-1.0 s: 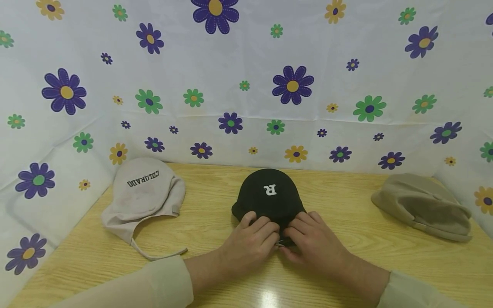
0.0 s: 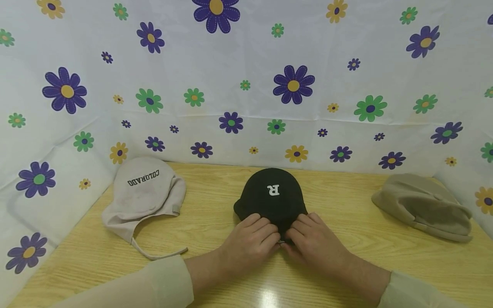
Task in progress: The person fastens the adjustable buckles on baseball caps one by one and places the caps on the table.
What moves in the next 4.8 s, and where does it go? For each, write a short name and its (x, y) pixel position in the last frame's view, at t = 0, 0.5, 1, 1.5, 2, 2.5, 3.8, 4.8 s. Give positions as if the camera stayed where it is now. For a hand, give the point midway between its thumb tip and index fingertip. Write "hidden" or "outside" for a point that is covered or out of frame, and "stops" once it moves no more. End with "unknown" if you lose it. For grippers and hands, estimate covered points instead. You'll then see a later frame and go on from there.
black baseball cap with white R: (271, 200) (275, 199) (290, 200) (308, 198) (331, 198) (355, 198) (362, 200) (362, 200)
off-white COLORADO baseball cap: (144, 195) (144, 195) (144, 195) (144, 195) (144, 195) (144, 195) (146, 195) (171, 201)
left hand: (269, 233) (268, 235) (255, 232) (230, 224) (192, 216) (167, 212) (160, 214) (188, 219)
right hand: (276, 236) (280, 235) (294, 231) (310, 227) (335, 228) (360, 228) (353, 234) (326, 236)

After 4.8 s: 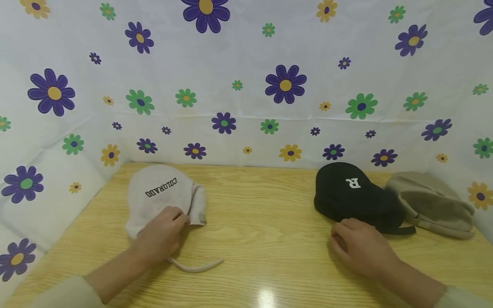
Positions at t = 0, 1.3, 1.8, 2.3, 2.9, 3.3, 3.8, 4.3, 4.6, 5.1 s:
off-white COLORADO baseball cap: (164, 203) (211, 204) (227, 206) (250, 208) (250, 209) stops
left hand: (181, 221) (225, 226) (246, 229) (263, 236) (256, 250) (267, 277) (268, 277) (250, 271) (247, 269) (250, 258)
right hand: (320, 234) (292, 236) (281, 237) (276, 237) (273, 239) (273, 238) (274, 237) (275, 241) (273, 237) (268, 239)

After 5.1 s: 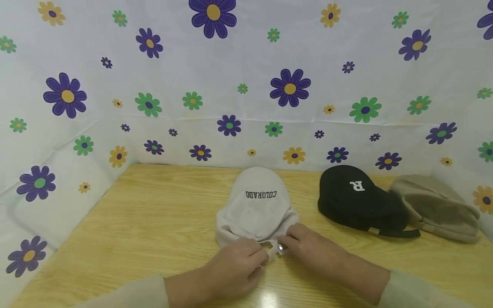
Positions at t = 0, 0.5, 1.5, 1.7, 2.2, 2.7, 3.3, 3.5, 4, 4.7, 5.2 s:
left hand: (254, 258) (255, 248) (256, 244) (256, 243) (257, 244) (258, 244) (258, 244) (257, 244) (260, 244) stops

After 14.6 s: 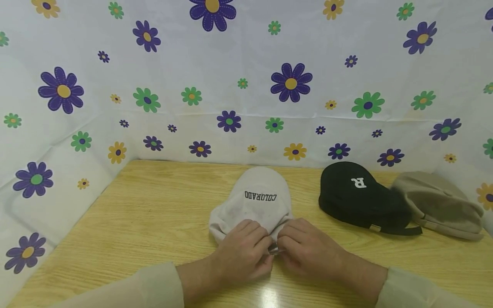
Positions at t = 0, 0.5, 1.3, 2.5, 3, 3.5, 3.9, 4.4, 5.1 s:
right hand: (270, 243) (271, 241) (275, 240) (274, 241) (278, 240) (280, 238) (273, 240) (274, 240) (282, 239)

